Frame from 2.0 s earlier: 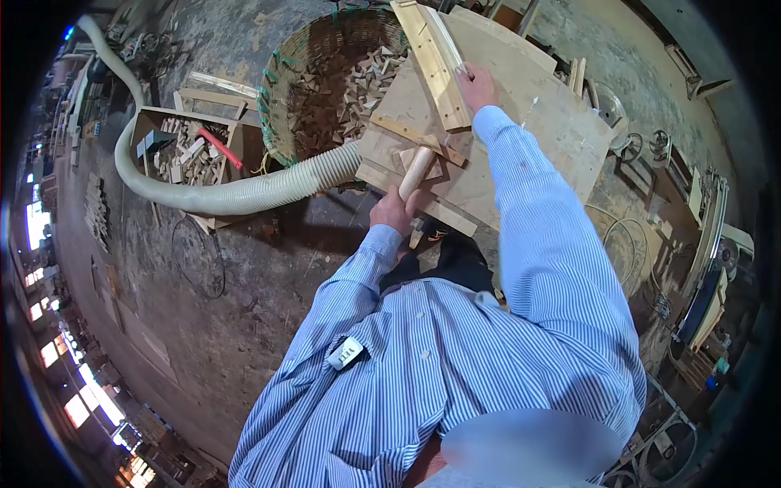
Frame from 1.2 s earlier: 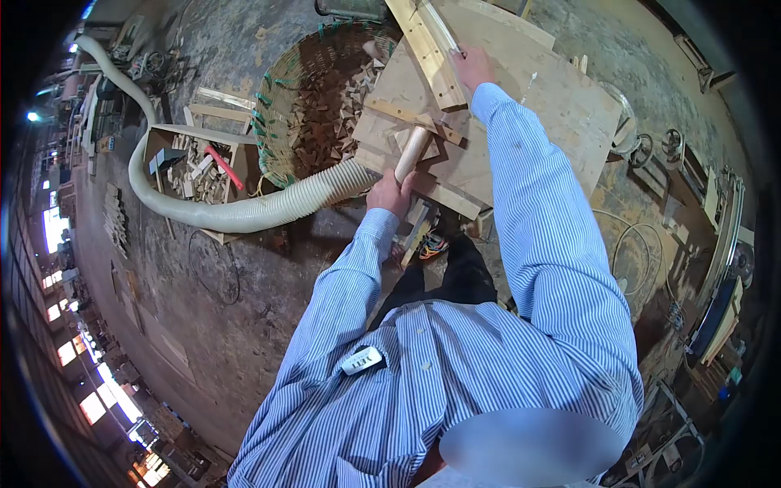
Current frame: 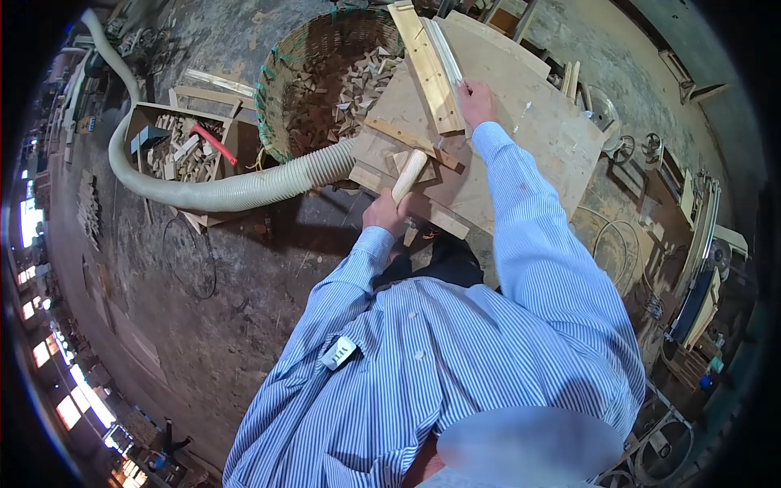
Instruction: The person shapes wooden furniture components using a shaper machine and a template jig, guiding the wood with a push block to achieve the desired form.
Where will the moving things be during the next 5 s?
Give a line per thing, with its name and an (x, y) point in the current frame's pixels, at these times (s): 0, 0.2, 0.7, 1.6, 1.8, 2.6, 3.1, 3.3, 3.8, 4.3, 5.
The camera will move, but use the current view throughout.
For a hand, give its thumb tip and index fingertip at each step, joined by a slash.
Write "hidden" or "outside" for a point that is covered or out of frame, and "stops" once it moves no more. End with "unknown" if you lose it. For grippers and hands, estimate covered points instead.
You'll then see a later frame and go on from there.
pale wooden strip: (445, 54) (444, 46) (444, 40) (459, 24) (462, 25) (443, 60) (438, 46) (442, 41) (456, 23) (459, 30) (439, 57)
plywood sliding jig with wooden handle: (480, 128) (482, 124) (483, 119) (499, 98) (501, 94) (478, 131) (478, 130) (483, 123) (500, 102) (499, 107) (476, 132)
left hand: (409, 197)/(390, 200) (412, 194)/(393, 197) (413, 190)/(394, 195) (432, 156)/(410, 162) (434, 153)/(411, 159) (408, 199)/(386, 204) (408, 201)/(388, 205) (413, 192)/(392, 197) (430, 158)/(408, 164) (426, 162)/(404, 166) (405, 204)/(384, 208)
right hand: (460, 85)/(463, 82) (458, 75)/(461, 73) (457, 66)/(459, 65) (468, 43)/(469, 42) (468, 43)/(470, 38) (457, 92)/(461, 88) (448, 73)/(455, 66) (452, 67)/(457, 61) (464, 43)/(469, 39) (463, 55)/(469, 44) (440, 89)/(458, 78)

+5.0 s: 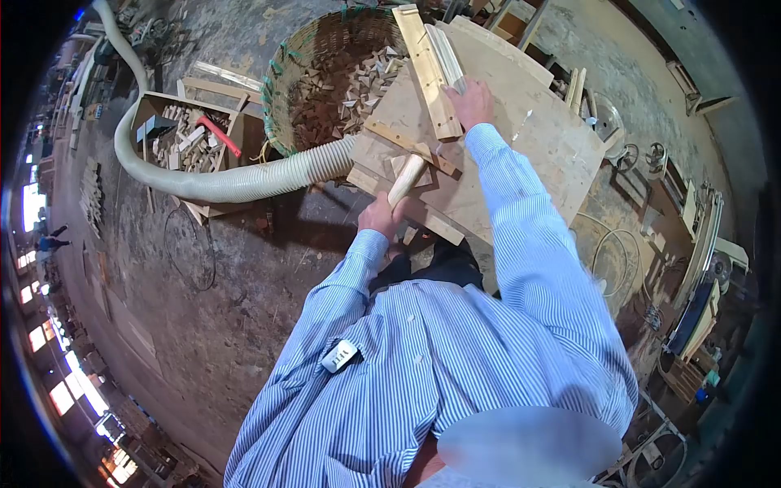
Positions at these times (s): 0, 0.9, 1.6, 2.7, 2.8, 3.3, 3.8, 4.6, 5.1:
pale wooden strip: (445, 56) (442, 41) (460, 20) (459, 45) (451, 60) (434, 55) (439, 46) (463, 18) (475, 30)
plywood sliding jig with wooden handle: (480, 132) (479, 125) (500, 103) (485, 131) (482, 134) (470, 141) (476, 131) (506, 100) (499, 110)
left hand: (406, 201)/(385, 204) (409, 195)/(389, 199) (430, 158)/(409, 164) (409, 194)/(389, 197) (406, 200)/(386, 202) (399, 211)/(380, 214) (407, 200)/(386, 204) (435, 148)/(413, 153) (423, 168)/(402, 171)
right hand: (445, 88)/(463, 78) (450, 63)/(456, 57) (466, 38)/(470, 35) (468, 70)/(474, 67) (463, 81)/(469, 80) (442, 75)/(449, 73) (447, 63)/(452, 59) (469, 30)/(471, 28) (478, 50)/(485, 43)

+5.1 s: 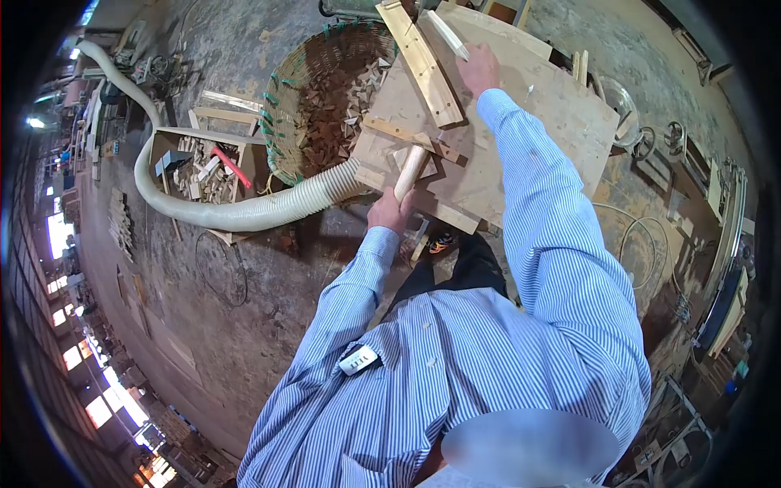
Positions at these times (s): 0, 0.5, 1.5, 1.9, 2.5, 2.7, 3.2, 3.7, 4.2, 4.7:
pale wooden strip: (448, 35) (414, 62) (423, 27) (434, 17) (437, 35) (430, 57) (408, 50) (411, 37) (429, 16) (429, 16)
plywood sliding jig with wooden handle: (486, 120) (465, 149) (481, 117) (490, 101) (482, 122) (475, 134) (463, 147) (469, 132) (483, 103) (485, 103)
left hand: (412, 193)/(393, 197) (397, 227)/(381, 230) (413, 192)/(396, 200) (422, 171)/(402, 178) (410, 198)/(392, 202) (403, 213)/(386, 216) (397, 229)/(382, 234) (403, 215)/(388, 219) (419, 179)/(401, 186) (419, 177)/(401, 183)
right hand: (455, 57)/(462, 47) (431, 77)/(432, 76) (437, 38)/(439, 39) (443, 25)/(443, 24) (444, 51)/(452, 43) (440, 65)/(448, 62) (419, 62)/(424, 64) (421, 46)/(429, 47) (434, 22)/(441, 24) (432, 23)/(440, 19)

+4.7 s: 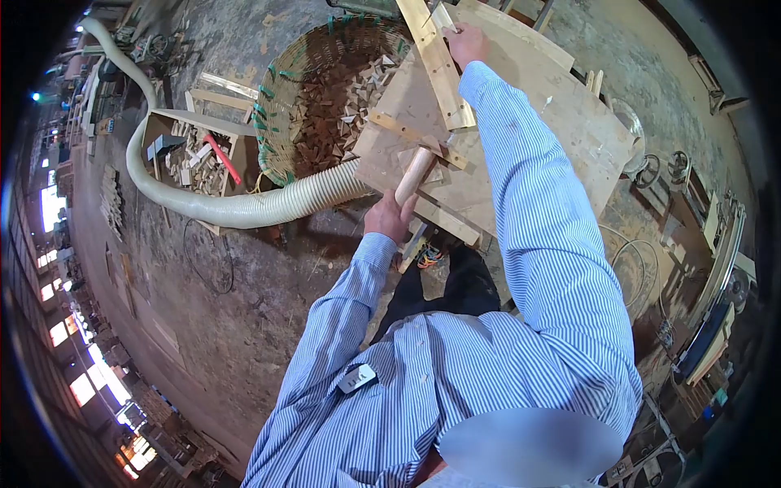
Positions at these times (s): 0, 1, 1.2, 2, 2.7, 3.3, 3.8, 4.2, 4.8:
pale wooden strip: (443, 21) (415, 54) (413, 45) (436, 17) (438, 25) (573, 104) hidden hidden hidden
plywood sliding jig with wooden handle: (493, 124) (451, 177) (449, 173) (489, 121) (490, 130) (442, 184) (433, 223) (435, 231) (479, 222)
left hand: (414, 198)/(394, 202) (386, 252)/(369, 252) (386, 251)/(371, 251) (412, 202)/(394, 205) (407, 211)/(389, 212) (389, 241)/(375, 241) (380, 259)/(369, 250) (383, 261)/(369, 252) (385, 252)/(364, 244)
right hand: (445, 29)/(454, 25) (424, 63)/(430, 67) (420, 54)/(426, 57) (450, 19)/(450, 22) (439, 29)/(448, 31) (547, 97)/(541, 93) (361, 281)/(360, 259) (439, 324)/(447, 310) (472, 338)/(480, 328)

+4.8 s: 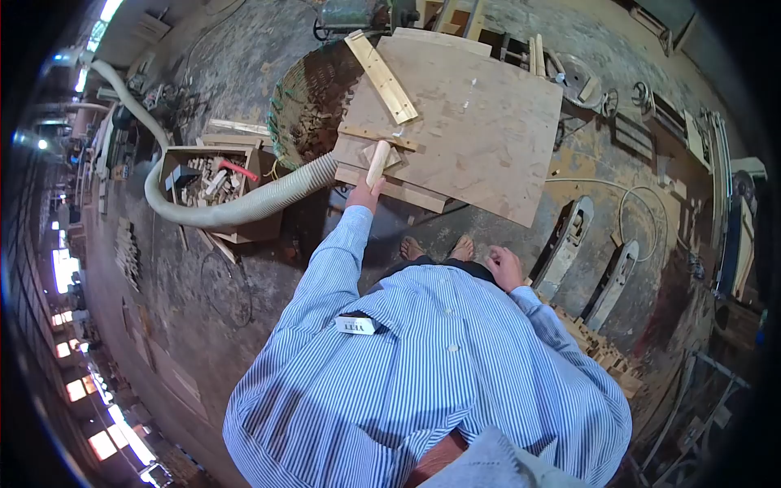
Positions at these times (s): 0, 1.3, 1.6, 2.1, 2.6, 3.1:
plywood sliding jig with wooden handle: (449, 122) (415, 121) (415, 122) (444, 133) (460, 150) (481, 190)
left hand: (383, 180)/(365, 184) (375, 229)/(371, 225) (369, 201)/(361, 186) (378, 193)/(371, 174) (380, 193)/(369, 173) (428, 263)/(441, 242)
right hand: (486, 258)/(491, 248) (462, 324)/(465, 319) (459, 329)/(462, 324) (444, 345)/(446, 339) (434, 357)/(437, 351) (430, 375)/(429, 374)

